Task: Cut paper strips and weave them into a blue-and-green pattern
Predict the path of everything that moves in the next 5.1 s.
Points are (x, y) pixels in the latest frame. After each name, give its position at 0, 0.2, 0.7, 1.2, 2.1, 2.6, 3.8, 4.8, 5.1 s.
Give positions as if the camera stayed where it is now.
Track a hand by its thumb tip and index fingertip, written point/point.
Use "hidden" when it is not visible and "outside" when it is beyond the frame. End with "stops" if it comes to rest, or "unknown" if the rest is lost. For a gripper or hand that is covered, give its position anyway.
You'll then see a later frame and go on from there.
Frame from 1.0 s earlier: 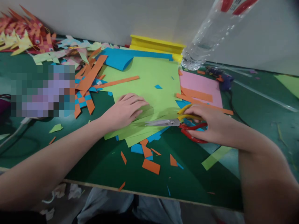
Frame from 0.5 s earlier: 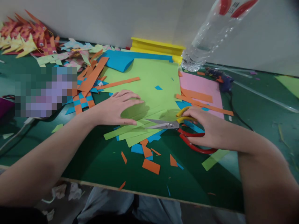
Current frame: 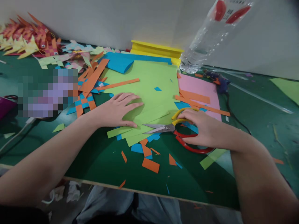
red and yellow handled scissors: (173, 128) (174, 127) (174, 128) (176, 126) (172, 127) (172, 125) (167, 124) (161, 127) (161, 127)
narrow green paper strip: (141, 123) (142, 122) (143, 122) (143, 122) (143, 120) (154, 119) (156, 117) stops
left hand: (139, 127)/(142, 104) (140, 125)/(142, 103) (141, 123)/(144, 104) (141, 123)/(144, 105) (144, 117)/(147, 100) (139, 120)/(150, 118) (134, 119)/(151, 119) stops
right hand: (180, 137)/(175, 124) (181, 136)/(175, 123) (182, 136)/(176, 123) (182, 134)/(177, 122) (178, 136)/(173, 122) (178, 134)/(174, 118) (175, 131)/(171, 117) (169, 134)/(164, 121) (169, 134)/(164, 120)

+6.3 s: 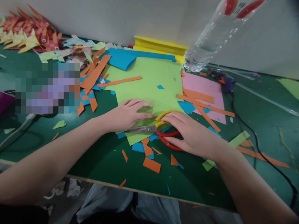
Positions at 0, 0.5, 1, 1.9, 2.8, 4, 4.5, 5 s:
red and yellow handled scissors: (156, 129) (151, 138) (163, 130) (159, 128) (168, 124) (155, 129) (155, 128) (154, 130)
wide green paper strip: (149, 124) (150, 124) (152, 121) (152, 118) (152, 119) (151, 121) stops
narrow green paper strip: hidden (157, 110) (153, 110) (153, 109) (151, 106) (155, 109) stops
left hand: (140, 118)/(153, 117) (138, 117)/(153, 116) (142, 108)/(148, 102) (143, 109)/(146, 103) (139, 106)/(145, 103) (144, 114)/(152, 111) stops
right hand: (165, 136)/(159, 123) (160, 144)/(153, 131) (172, 137)/(168, 123) (166, 137)/(164, 123) (175, 133)/(173, 120) (164, 136)/(159, 122) (162, 134)/(158, 120) (162, 135)/(158, 122)

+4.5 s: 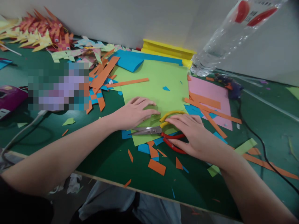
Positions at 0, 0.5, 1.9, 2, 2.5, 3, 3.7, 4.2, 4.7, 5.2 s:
red and yellow handled scissors: (161, 130) (159, 133) (164, 134) (164, 134) (158, 135) (158, 135) (159, 141) (193, 99) (199, 100) (201, 100)
left hand: (150, 116)/(158, 113) (150, 116)/(157, 113) (150, 116)/(157, 113) (150, 116)/(157, 113) (150, 116)/(157, 113) (150, 116)/(157, 113) (149, 110)/(155, 108) (148, 111)/(150, 106) (151, 127)/(155, 112) (147, 116)/(152, 108)
right hand: (168, 137)/(164, 122) (168, 138)/(163, 125) (171, 142)/(169, 130) (170, 143)/(169, 130) (165, 144)/(164, 132) (166, 144)/(164, 133) (169, 145)/(165, 134) (195, 110)/(204, 100) (199, 110)/(208, 103) (201, 111)/(214, 102)

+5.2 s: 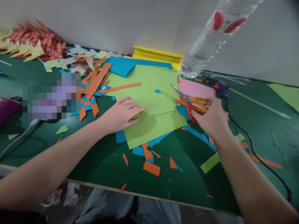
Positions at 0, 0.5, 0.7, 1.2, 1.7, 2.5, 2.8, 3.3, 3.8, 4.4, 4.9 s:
wide green paper strip: (154, 127) (154, 127) (154, 127) (153, 127) (153, 120) stops
left hand: (140, 118)/(145, 111) (137, 111)/(141, 110) (138, 111)/(141, 109) (146, 129)/(148, 115) (144, 127)/(145, 106) (143, 121)/(145, 116) (145, 121)/(148, 119) (146, 122)/(145, 122) (144, 121)/(143, 122) stops
right hand: (191, 111)/(202, 101) (191, 110)/(199, 102) (190, 111)/(197, 103) (171, 123)/(170, 111) (168, 125)/(164, 114) (170, 121)/(166, 122) (169, 122)/(164, 123) (167, 124)/(165, 126) stops

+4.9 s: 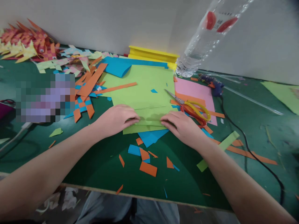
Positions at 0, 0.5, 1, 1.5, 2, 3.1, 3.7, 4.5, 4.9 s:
left hand: (139, 120)/(138, 122) (139, 120)/(139, 120) (139, 120)/(140, 120) (139, 121)/(139, 120) (139, 121)/(140, 121) (139, 119)/(139, 120) (142, 128)/(141, 117) (135, 115)/(143, 113) (138, 117)/(145, 112)
right hand: (162, 122)/(161, 124) (162, 122)/(161, 123) (162, 122)/(161, 123) (162, 122)/(160, 123) (162, 121)/(161, 123) (162, 121)/(161, 123) (161, 127)/(159, 115) (160, 127)/(159, 119) (165, 121)/(162, 122)

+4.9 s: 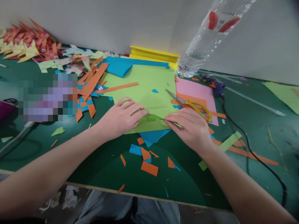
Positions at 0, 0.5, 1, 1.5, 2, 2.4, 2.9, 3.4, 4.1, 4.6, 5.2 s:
wide green paper strip: (154, 118) (140, 119) (137, 116) (137, 116) (137, 117) (137, 118) (137, 117) (140, 117) (144, 114) (151, 111) (162, 117)
left hand: (139, 117)/(147, 112) (141, 117)/(139, 119) (138, 115)/(139, 116) (141, 119)/(140, 113) (143, 119)/(138, 119) (143, 119)/(135, 120) (144, 119)/(135, 119) (144, 118)/(135, 118) (143, 115)/(133, 116) (143, 114)/(135, 120) (151, 124)/(140, 127)
right hand: (167, 120)/(163, 122) (146, 121)/(144, 124) (152, 119)/(152, 117) (152, 119)/(150, 120) (150, 119)/(148, 121) (149, 120)/(148, 122) (150, 118)/(151, 123) (152, 115)/(156, 123) (170, 100)/(173, 111) (183, 97)/(181, 114) (150, 122)/(155, 126)

